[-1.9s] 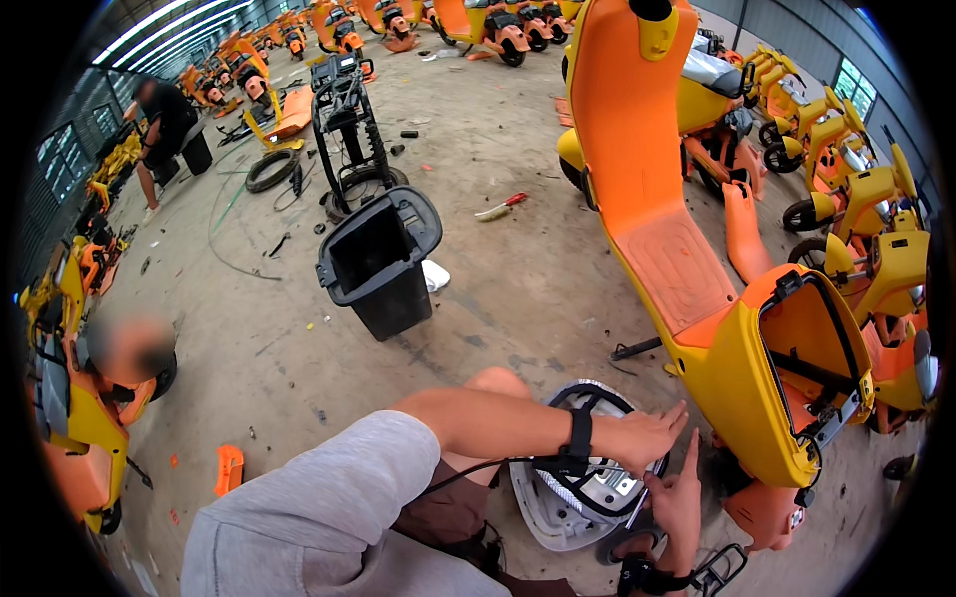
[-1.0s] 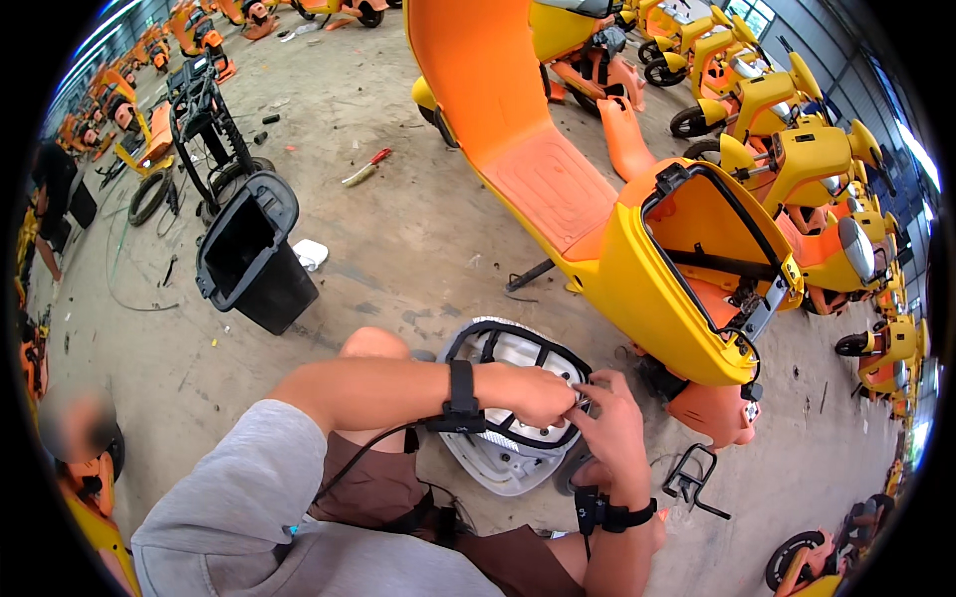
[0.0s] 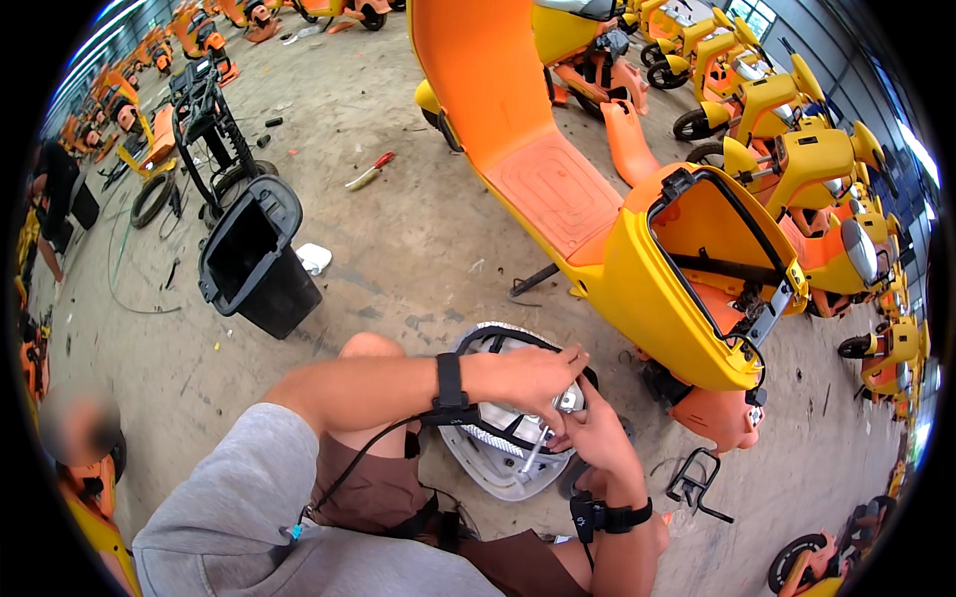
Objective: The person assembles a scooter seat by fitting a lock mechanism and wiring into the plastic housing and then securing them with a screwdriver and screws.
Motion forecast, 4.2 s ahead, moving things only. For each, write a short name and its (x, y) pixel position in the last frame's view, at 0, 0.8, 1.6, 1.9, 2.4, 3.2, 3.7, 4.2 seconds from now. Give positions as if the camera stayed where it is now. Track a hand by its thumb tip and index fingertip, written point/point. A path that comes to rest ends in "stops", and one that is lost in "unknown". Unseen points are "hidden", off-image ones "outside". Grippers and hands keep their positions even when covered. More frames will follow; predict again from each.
silver T-handle socket wrench: (548, 425) (558, 413) (568, 400) (569, 408) (571, 390) (558, 403) (552, 401) (557, 381)
left hand: (550, 426)/(583, 352) (557, 435)/(579, 367) (548, 384)/(557, 372) (554, 391)/(574, 360) (556, 401)/(587, 351) (542, 416)/(557, 402) (545, 397)/(553, 386) (550, 389)/(568, 360)
right hand: (561, 414)/(579, 375) (574, 392)/(602, 358) (597, 430)/(608, 431) (577, 453)/(590, 457) (550, 433)/(563, 444) (573, 411)/(589, 414) (557, 425)/(578, 421) (533, 411)/(539, 419)

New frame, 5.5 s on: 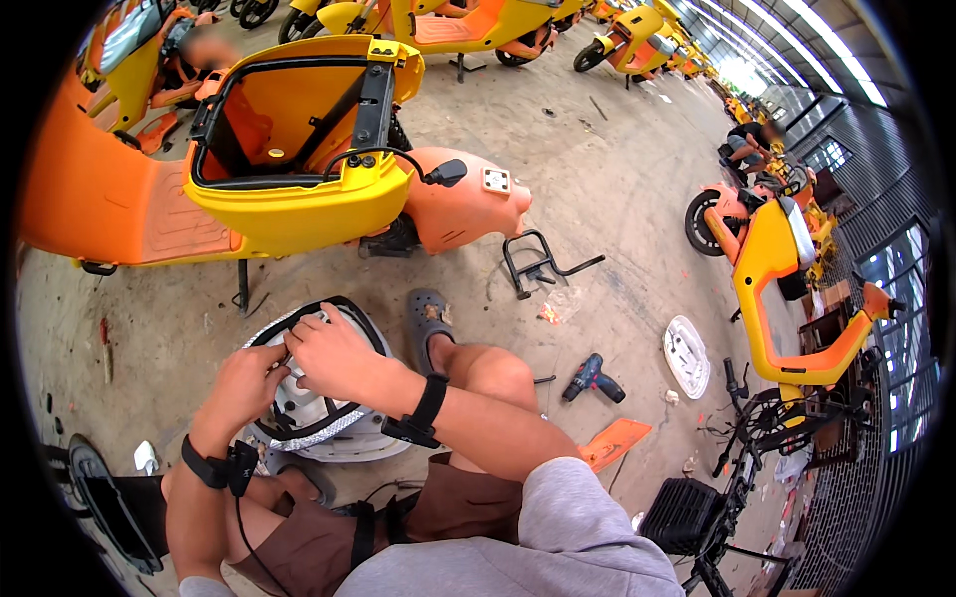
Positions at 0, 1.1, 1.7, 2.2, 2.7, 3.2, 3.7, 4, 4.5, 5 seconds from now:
silver T-handle socket wrench: (284, 358) (288, 390) (286, 390) (288, 381) (286, 392) (290, 370) (278, 374) (297, 347) (284, 369) (303, 330)
left hand: (282, 374)/(283, 361) (292, 413)/(285, 399) (293, 413)/(281, 405) (289, 396)/(282, 385) (294, 418)/(284, 404) (278, 385)/(278, 368) (258, 384)/(259, 354) (261, 374)/(254, 328) (266, 367)/(260, 319) (263, 352)/(253, 314)
right hand: (305, 383)/(297, 343) (307, 384)/(309, 383) (304, 383)/(305, 382) (311, 379)/(304, 369) (317, 385)/(316, 382) (324, 378)/(322, 372) (300, 382)/(299, 387) (300, 359)/(295, 362) (283, 381)/(289, 388) (292, 340)/(295, 352)

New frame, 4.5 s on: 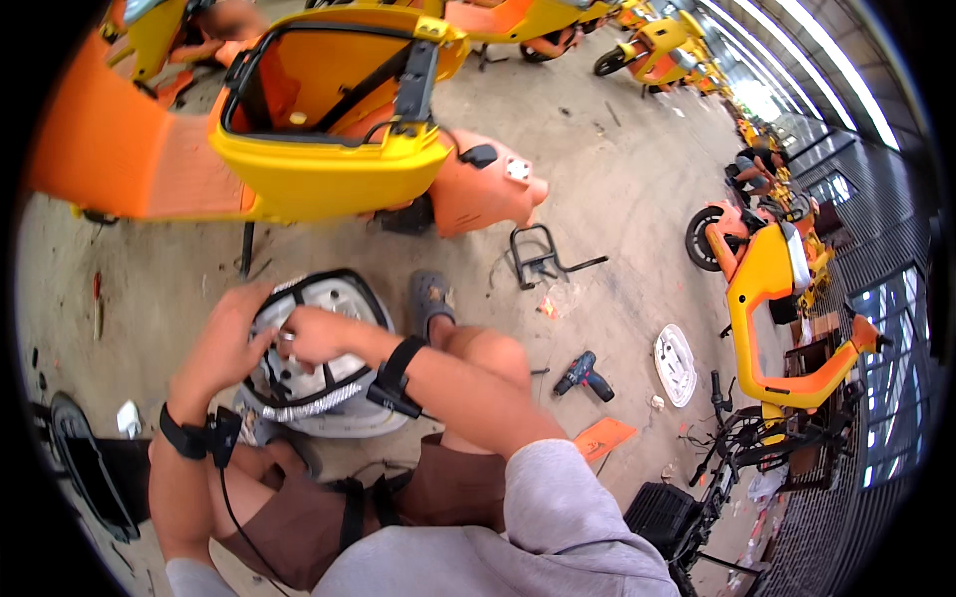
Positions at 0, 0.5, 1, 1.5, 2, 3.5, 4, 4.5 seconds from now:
silver T-handle socket wrench: (288, 336) (311, 298) (295, 304) (312, 334) (300, 342) (296, 348) (312, 352) (298, 348)
left hand: (273, 332)/(274, 282) (273, 316)/(266, 276) (280, 326)/(273, 287) (318, 393)/(298, 358) (334, 390)/(291, 359) (308, 397)/(278, 401) (383, 536)/(392, 528) (265, 445)/(278, 446)
right hand: (287, 348)/(291, 356) (299, 308)/(299, 320) (285, 295)/(293, 326) (294, 299)/(289, 319) (275, 318)/(262, 317) (303, 352)/(312, 351) (318, 344)/(317, 337) (301, 339)/(302, 336)

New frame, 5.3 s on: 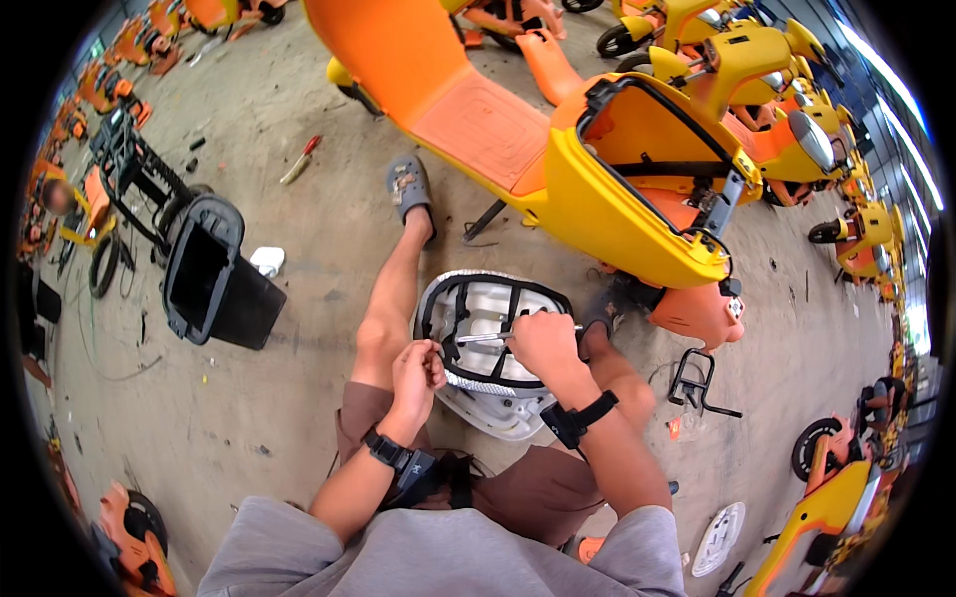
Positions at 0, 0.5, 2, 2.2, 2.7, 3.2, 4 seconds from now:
silver T-handle socket wrench: (511, 334) (501, 336) (499, 343) (503, 355) (489, 317) (535, 315) (489, 315)
left hand: (427, 343)/(437, 349) (446, 353)/(456, 362) (463, 364)/(470, 373) (438, 337)/(478, 338) (454, 351)/(471, 361) (460, 359)/(472, 369) (495, 373)/(491, 314)
right hand: (515, 339)/(528, 337) (509, 337)/(519, 337) (490, 323)/(509, 337) (500, 312)/(507, 327) (494, 329)/(500, 337) (528, 318)/(518, 325) (521, 303)/(534, 280)

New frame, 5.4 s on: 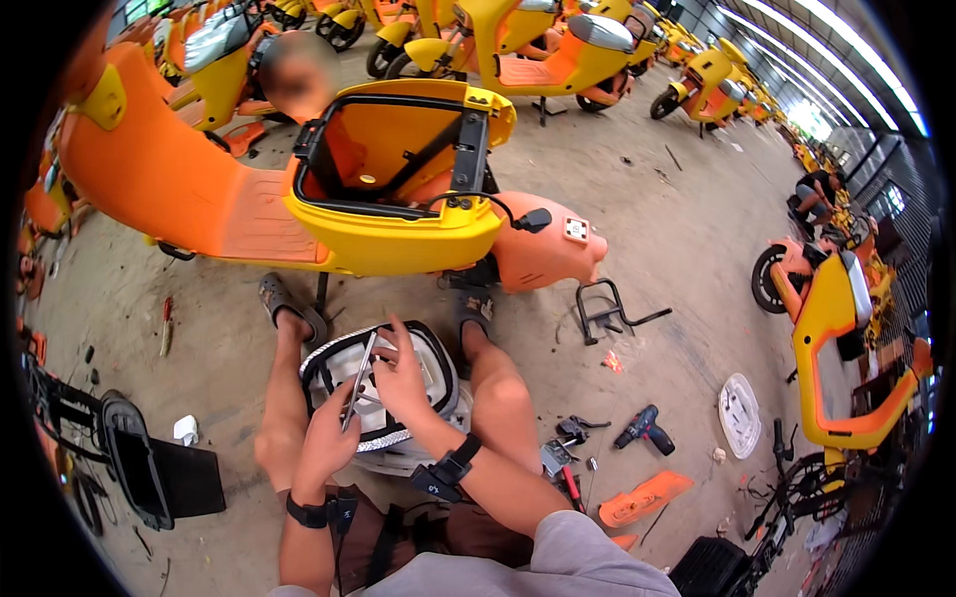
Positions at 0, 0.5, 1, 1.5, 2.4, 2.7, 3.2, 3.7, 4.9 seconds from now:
silver T-handle socket wrench: (358, 382) (359, 375) (380, 361) (371, 378) (369, 384) (371, 379) (381, 367) (378, 371) (381, 357)
left hand: (355, 418)/(355, 378) (356, 409)/(353, 366) (373, 394)/(379, 359) (375, 396)/(364, 383) (359, 402)/(357, 395) (363, 398)/(355, 384) (367, 380)/(363, 373) (362, 374)/(361, 365) (384, 356)/(341, 326)
right hand: (376, 356)/(395, 317) (363, 347)/(366, 332) (396, 339)/(403, 335) (394, 360)/(376, 349) (385, 387)/(390, 372) (383, 386)/(395, 371) (383, 389)/(400, 373) (379, 389)/(388, 376) (386, 376)/(381, 378)

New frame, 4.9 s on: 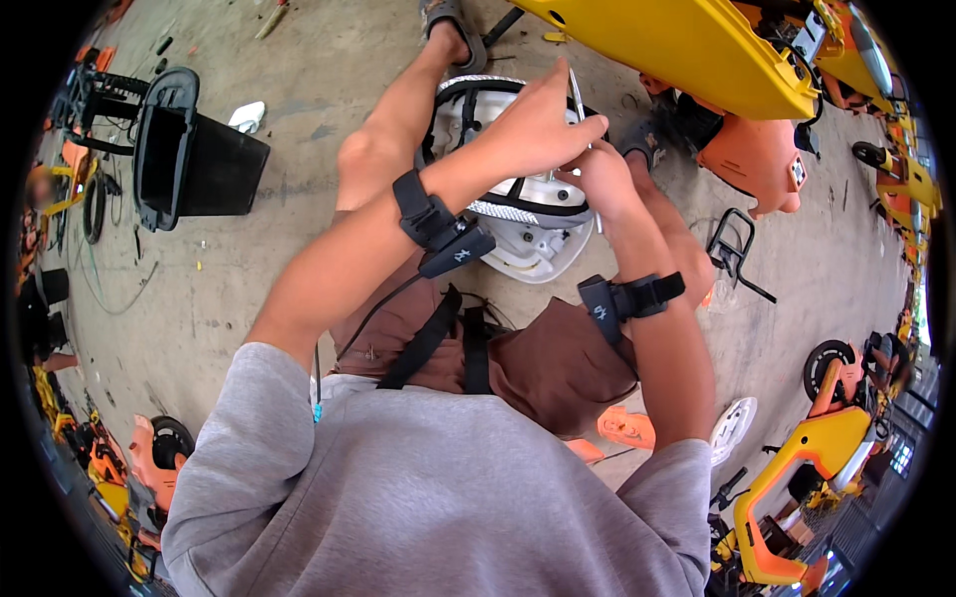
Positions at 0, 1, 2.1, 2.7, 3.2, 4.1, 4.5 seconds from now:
silver T-handle socket wrench: (580, 122) (567, 153) (541, 135) (534, 133) (552, 143) (563, 161) (539, 124)
left hand: (600, 123)/(555, 62) (575, 159)/(591, 91) (493, 170)/(533, 136) (523, 140)/(540, 122) (517, 152)/(539, 140) (556, 105)/(595, 76) (568, 136)/(529, 90)
right hand: (566, 144)/(552, 143) (541, 145)/(532, 132) (581, 93)/(586, 76) (599, 117)/(582, 105) (613, 127)/(599, 110) (597, 168)/(588, 150) (590, 165)/(579, 140)

